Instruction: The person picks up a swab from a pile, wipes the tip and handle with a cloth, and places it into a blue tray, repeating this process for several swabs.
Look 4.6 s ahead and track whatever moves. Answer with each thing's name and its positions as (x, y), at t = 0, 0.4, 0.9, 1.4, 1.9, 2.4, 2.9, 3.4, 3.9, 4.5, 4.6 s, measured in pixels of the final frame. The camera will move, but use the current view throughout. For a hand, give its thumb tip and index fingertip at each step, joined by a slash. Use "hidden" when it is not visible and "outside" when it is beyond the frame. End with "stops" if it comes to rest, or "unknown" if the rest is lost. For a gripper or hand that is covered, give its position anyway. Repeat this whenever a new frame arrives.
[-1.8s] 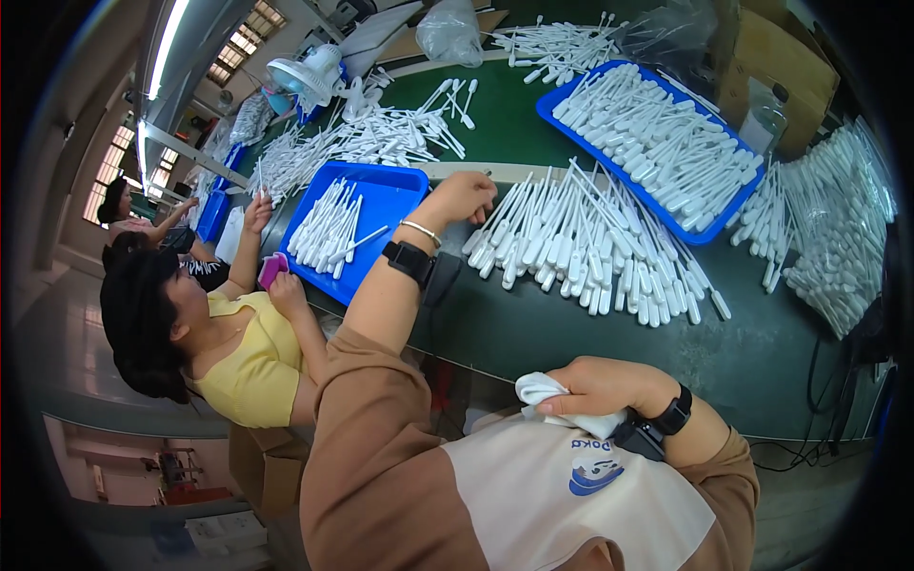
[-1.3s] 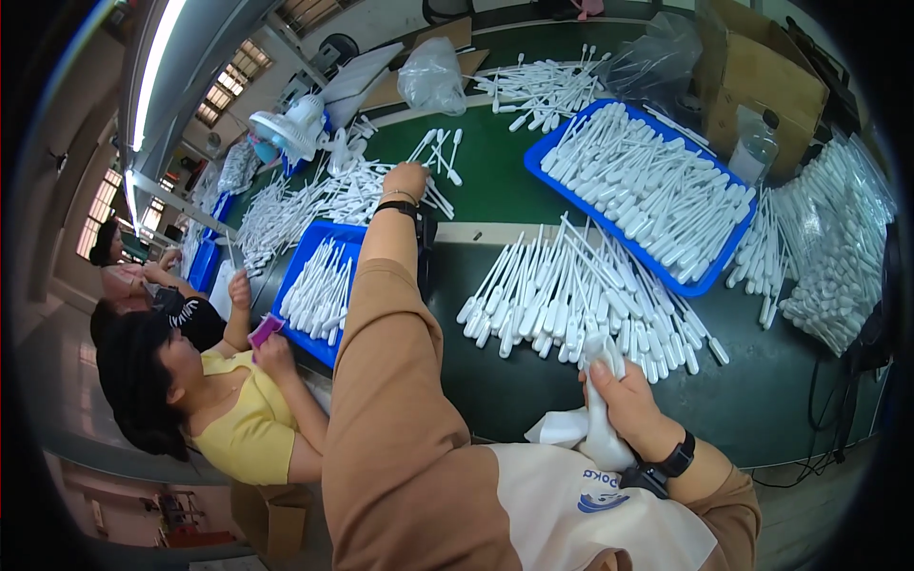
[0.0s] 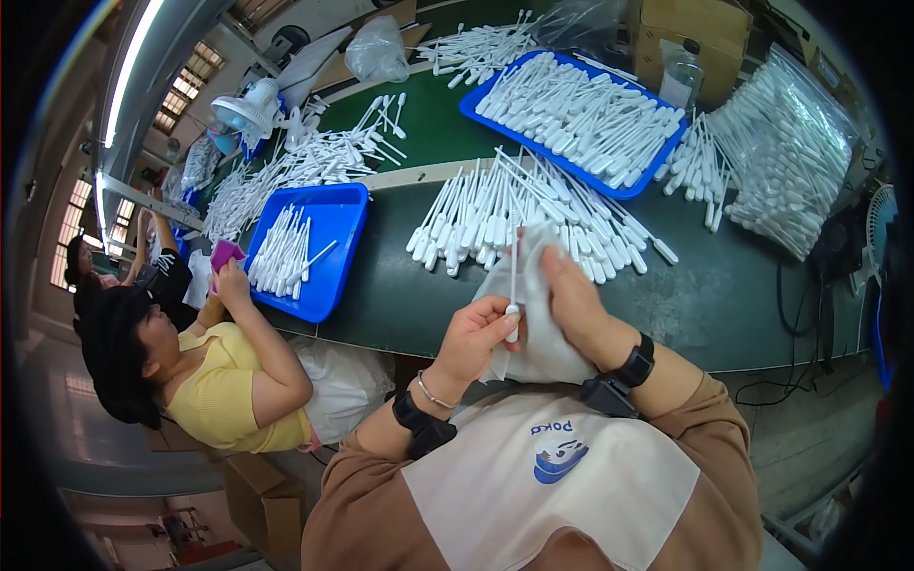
white cloth: (540, 317) (542, 311) (522, 342) (540, 325) (517, 327) (531, 346) (509, 342) (538, 353) (548, 342) (541, 313) (540, 314)
white swab: (513, 285) (531, 304) (519, 291) (505, 276) (490, 261) (452, 288) (465, 291) (477, 294) (468, 294) (474, 282) (477, 281)
left hand: (511, 316)/(519, 310) (525, 315)/(528, 307) (527, 313)/(545, 301) (522, 320)/(527, 296) (467, 286)/(470, 277) (418, 266)/(434, 273) (486, 290)/(489, 281) (512, 308)/(517, 301) (505, 293)/(508, 284) (469, 282)/(495, 291) (472, 282)/(497, 291)
right hand: (547, 248)/(521, 244) (544, 255)/(527, 249) (535, 296)/(521, 294) (568, 250)/(548, 252) (519, 292)/(510, 280) (515, 294)/(494, 301) (506, 308)/(496, 304) (541, 266)/(526, 285) (533, 251)/(515, 273) (554, 233)/(532, 241) (553, 234)/(530, 237)

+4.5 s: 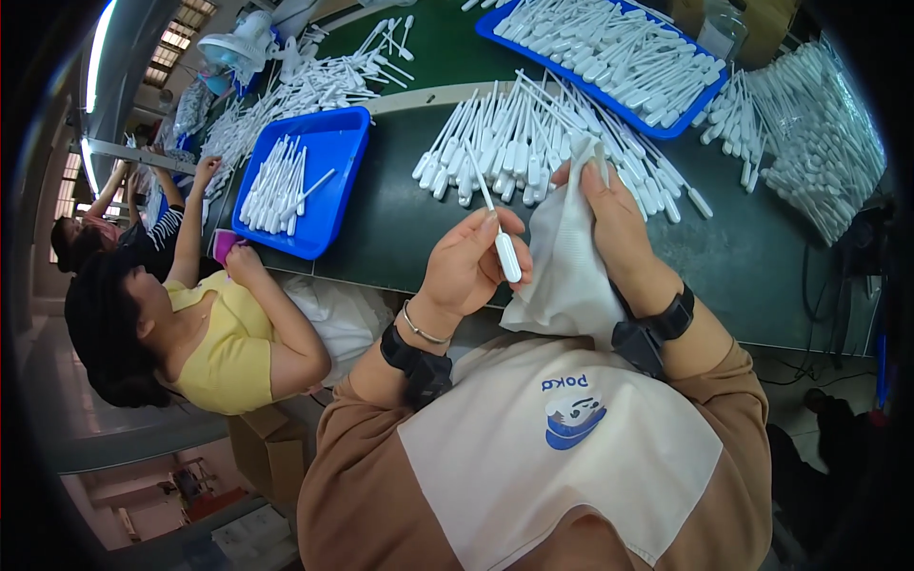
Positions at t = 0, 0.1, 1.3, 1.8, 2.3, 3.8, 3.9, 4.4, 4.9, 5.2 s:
white cloth: (568, 257) (567, 258) (556, 286) (557, 271) (564, 274) (546, 271) (536, 278) (569, 250) (566, 258) (546, 268)
left hand: (487, 217)/(516, 229) (490, 217)/(518, 228) (533, 123)/(511, 140) (407, 54)/(399, 59) (396, 46)/(401, 51) (526, 259)/(529, 261) (535, 257)/(538, 254) (530, 270)/(544, 260) (519, 282)/(547, 281) (536, 262)/(541, 245)
right hand: (588, 168)/(560, 174) (587, 168)/(559, 169) (532, 255)/(524, 240) (534, 257)/(528, 244) (553, 224)/(540, 218) (541, 214)/(529, 210) (533, 231)/(525, 226) (579, 183)/(562, 180) (595, 184)/(567, 187) (564, 203)/(545, 202)

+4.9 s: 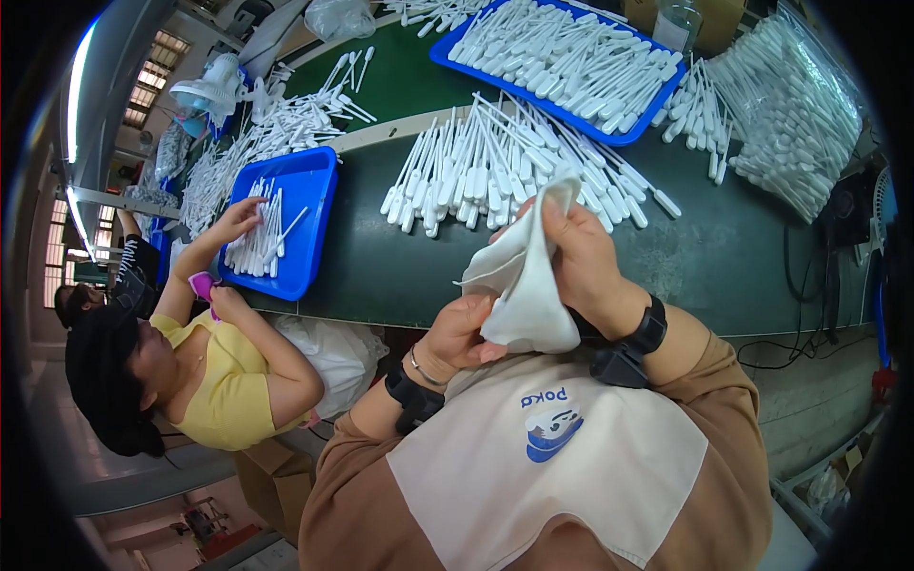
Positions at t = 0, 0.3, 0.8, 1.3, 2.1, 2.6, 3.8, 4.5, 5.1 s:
white cloth: (528, 278) (511, 290) (503, 313) (503, 305) (502, 312) (513, 313) (498, 312) stops
white swab: hidden hidden (460, 250) (427, 268) (419, 272) (444, 282) (438, 257) (446, 267) (435, 281)
left hand: (489, 304)/(516, 301) (503, 284)/(508, 266) (466, 272)/(473, 257) (393, 260)/(409, 255) (399, 270)/(413, 263) (449, 278)/(459, 276) (450, 255)/(461, 258) (454, 263)/(464, 267) (446, 277)/(454, 267)
right hand: (549, 202)/(523, 208) (522, 224)/(505, 226) (493, 278)/(487, 263) (491, 260)/(477, 274) (492, 259)/(472, 267) (497, 251)/(479, 265) (486, 282)/(477, 263) (489, 277)/(480, 265) (501, 256)/(493, 252)

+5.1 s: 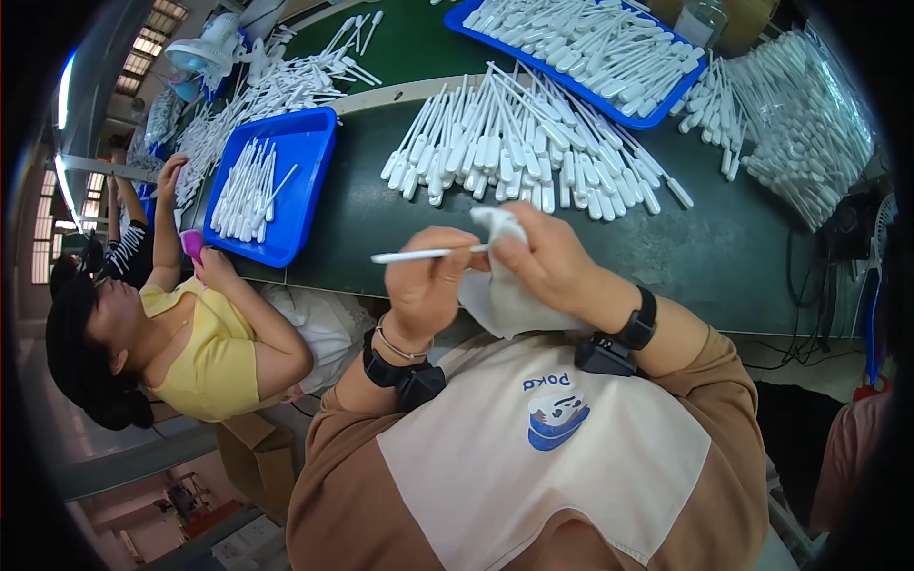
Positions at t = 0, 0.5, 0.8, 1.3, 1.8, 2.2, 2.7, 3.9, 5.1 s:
white cloth: (507, 288) (531, 295) (540, 284) (525, 295) (523, 283) (524, 270) (511, 286) (529, 274) (524, 277)
white swab: (440, 253) (465, 253) (494, 222) hidden hidden hidden hidden hidden hidden
white swab: hidden hidden hidden hidden hidden hidden hidden (433, 221) (520, 180)
left hand: (453, 248)/(462, 238) (466, 253)/(480, 246) (502, 223)/(510, 230) (532, 101)/(508, 127) (339, 62)/(343, 59) (349, 67)/(343, 70) (330, 71)/(331, 67) (451, 251)/(471, 256) (524, 227)/(524, 225)
right hand: (513, 229)/(502, 225) (533, 199)/(508, 237) (547, 188)/(513, 222) (496, 233)/(500, 259) (502, 245)/(499, 248) (492, 247)/(492, 245) (473, 227)/(472, 223) (522, 205)/(505, 202) (533, 207)/(523, 205)

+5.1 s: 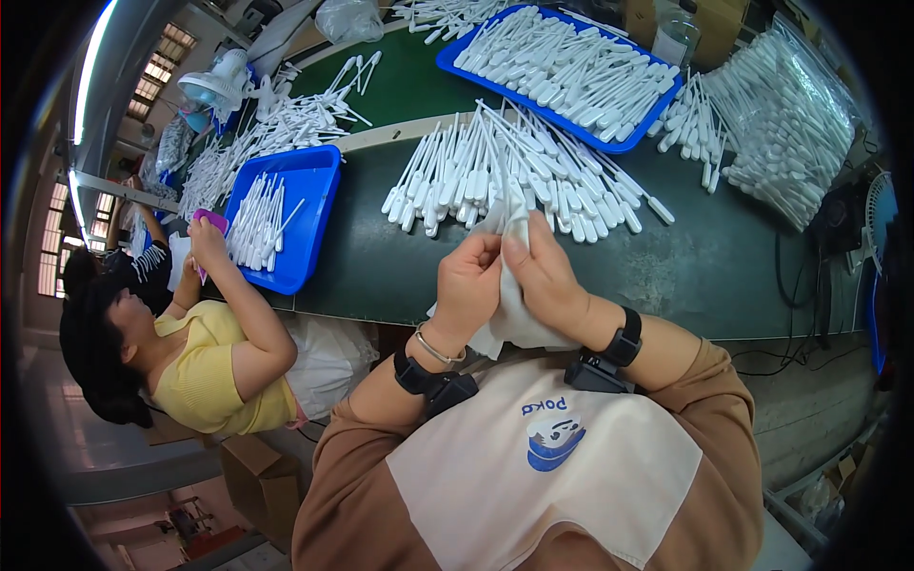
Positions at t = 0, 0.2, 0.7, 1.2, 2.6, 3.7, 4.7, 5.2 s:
white cloth: (511, 297) (516, 297) (514, 299) (521, 279) (507, 321) (507, 312) (501, 310) (492, 265)
white swab: (506, 207) (520, 194) (523, 193) hidden (431, 234) (446, 204) hidden hidden
left hand: (511, 251)/(512, 249) (516, 268)/(516, 260) (496, 261)/(513, 256) (500, 279)/(500, 254) (436, 221)/(446, 226) (448, 206)/(463, 217) (431, 101)/(432, 103) (369, 74)/(364, 64)
right hand: (516, 231)/(509, 230) (517, 229)/(506, 231) (510, 234)/(489, 239) (532, 205)/(516, 211) (472, 254)/(485, 246) (489, 262)/(488, 247) (484, 284)/(484, 278) (495, 280)/(492, 274)

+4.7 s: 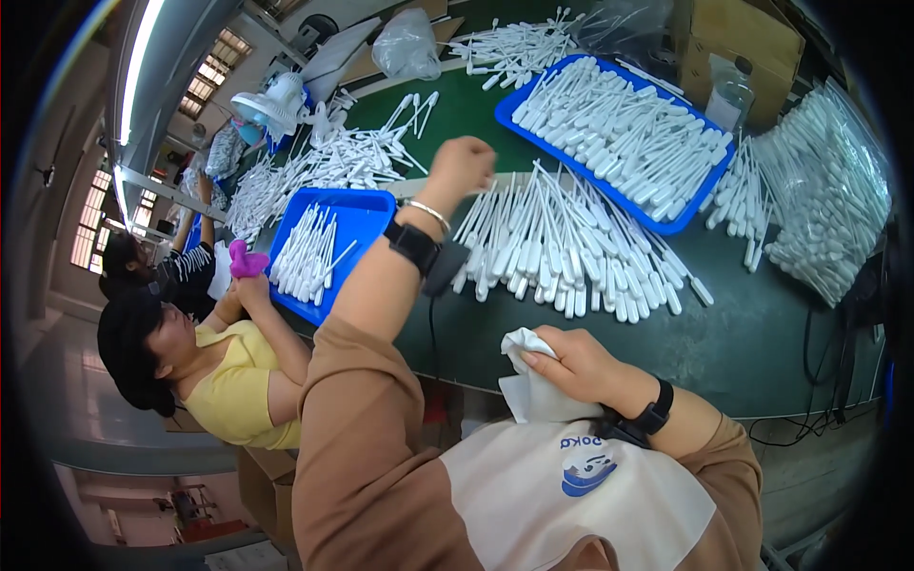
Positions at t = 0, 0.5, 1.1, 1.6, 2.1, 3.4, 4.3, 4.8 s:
white cloth: (540, 385) (536, 341) (540, 365) (550, 365) (563, 372) (557, 360) (564, 368) (560, 372)
pair of white swabs: hidden hidden (445, 132) (386, 151) (544, 343) (495, 336) (529, 331) (546, 303)
left hand: (487, 159)/(488, 161) (424, 116)/(419, 104) (439, 146)/(437, 145) (396, 148)/(412, 149) (546, 342)/(553, 351) (502, 350)/(510, 351) (539, 355)/(545, 345) (556, 358)/(565, 350)
right hand: (527, 361)/(528, 353) (537, 357)/(535, 349) (543, 348)/(539, 338) (554, 318)/(548, 308) (551, 309)/(543, 296) (568, 292)/(546, 295) (577, 339)/(570, 294) (563, 328)/(559, 291)

